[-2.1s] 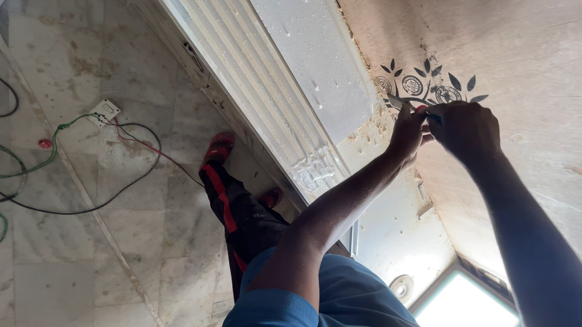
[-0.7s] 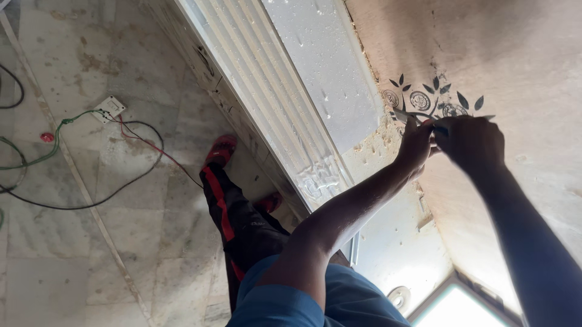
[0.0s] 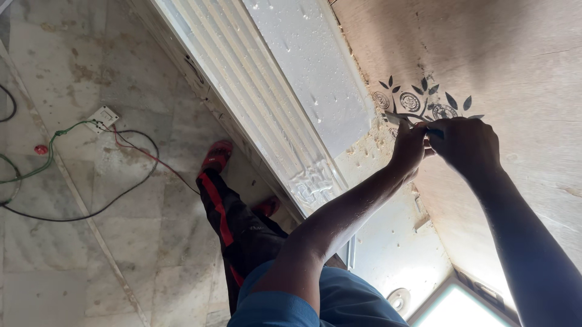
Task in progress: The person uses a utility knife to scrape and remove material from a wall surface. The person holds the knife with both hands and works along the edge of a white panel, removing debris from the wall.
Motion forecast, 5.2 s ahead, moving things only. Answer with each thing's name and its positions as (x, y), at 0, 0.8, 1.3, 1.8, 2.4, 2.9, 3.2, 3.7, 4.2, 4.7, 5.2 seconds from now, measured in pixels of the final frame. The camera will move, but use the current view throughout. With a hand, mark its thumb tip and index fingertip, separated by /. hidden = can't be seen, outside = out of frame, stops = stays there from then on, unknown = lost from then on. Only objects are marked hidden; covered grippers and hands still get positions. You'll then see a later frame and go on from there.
blue-handled scraping knife: (427, 130) (423, 134) (425, 132) (420, 135) (429, 135) (436, 140) (430, 139) (429, 136) (436, 132) (432, 131) (437, 132)
right hand: (430, 133)/(428, 130) (425, 134)/(421, 126) (428, 130)/(428, 128) (422, 133)/(417, 126) (432, 138)/(431, 132) (460, 127)/(466, 100) (442, 130)/(458, 91) (422, 130)/(440, 92) (442, 132)/(459, 96) (440, 125)/(457, 74) (464, 148)/(485, 90)

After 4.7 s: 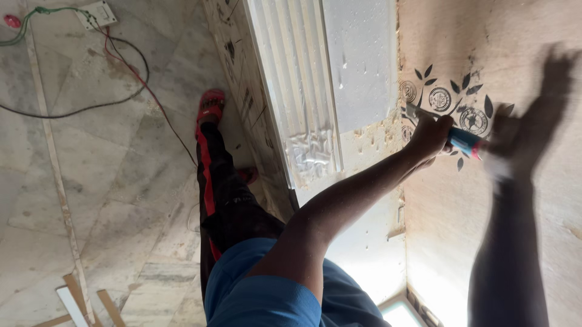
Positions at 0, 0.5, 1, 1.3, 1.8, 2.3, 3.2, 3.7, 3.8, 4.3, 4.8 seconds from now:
blue-handled scraping knife: (450, 134) (455, 138) (449, 132) (453, 138) (449, 130) (449, 133) (451, 142) (449, 142) (450, 137) (451, 133) (456, 124)
left hand: (452, 119)/(447, 128) (455, 123)/(450, 130) (450, 114)/(450, 124) (450, 122)/(431, 124) (452, 118)/(441, 122) (450, 120)/(433, 117) (452, 130)/(435, 120) (450, 129)/(429, 112) (451, 125)/(421, 113) (448, 122)/(421, 111) (454, 111)/(437, 107)
right hand: (495, 102)/(536, 49) (521, 130)/(570, 68) (478, 121)/(518, 67) (500, 121)/(536, 66) (468, 115)/(498, 66) (482, 118)/(520, 70) (507, 114)/(520, 95) (453, 149)/(455, 134) (454, 144)/(456, 131) (452, 141)/(456, 128) (461, 130)/(460, 120)

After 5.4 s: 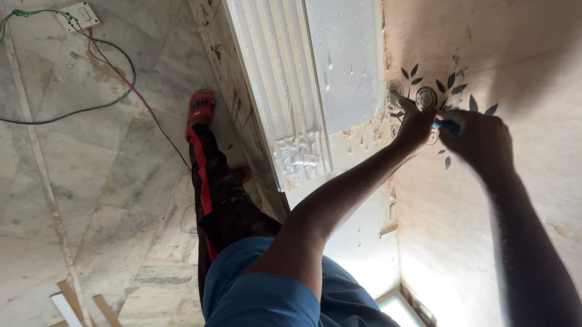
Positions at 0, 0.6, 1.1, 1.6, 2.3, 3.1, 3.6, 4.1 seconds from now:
blue-handled scraping knife: (437, 123) (438, 127) (442, 130) (437, 128) (438, 130) (440, 127) (448, 139) (440, 137)
left hand: (432, 115)/(399, 107) (440, 117)/(420, 112) (440, 118)/(413, 111) (436, 116)/(412, 110) (434, 117)/(398, 106) (435, 114)/(420, 112) (448, 128)/(405, 112) (436, 125)/(405, 115)
right hand: (442, 130)/(440, 118) (446, 135)/(445, 122) (452, 137)/(449, 123) (444, 134)/(443, 123) (445, 140)/(443, 126) (449, 136)/(448, 123) (455, 150)/(458, 135) (446, 146)/(444, 135)

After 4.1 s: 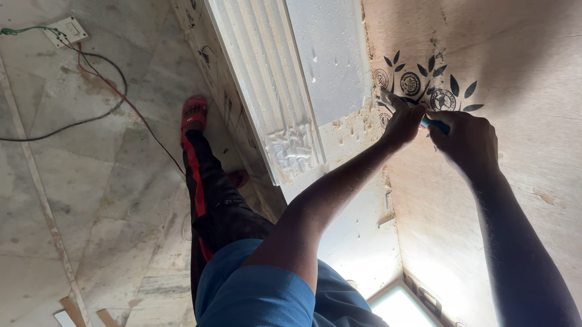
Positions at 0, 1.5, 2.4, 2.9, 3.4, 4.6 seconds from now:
blue-handled scraping knife: (425, 121) (426, 100) (430, 93) (419, 89) (422, 66) (424, 64)
left hand: (421, 110)/(391, 103) (423, 92)/(389, 87) (427, 81)/(392, 81) (416, 76)/(399, 73) (415, 58)/(404, 58) (422, 58)/(403, 53)
right hand: (431, 127)/(428, 117) (432, 103)/(433, 93) (438, 96)/(434, 88) (428, 91)/(424, 80) (427, 67)/(427, 59) (433, 65)/(436, 61)

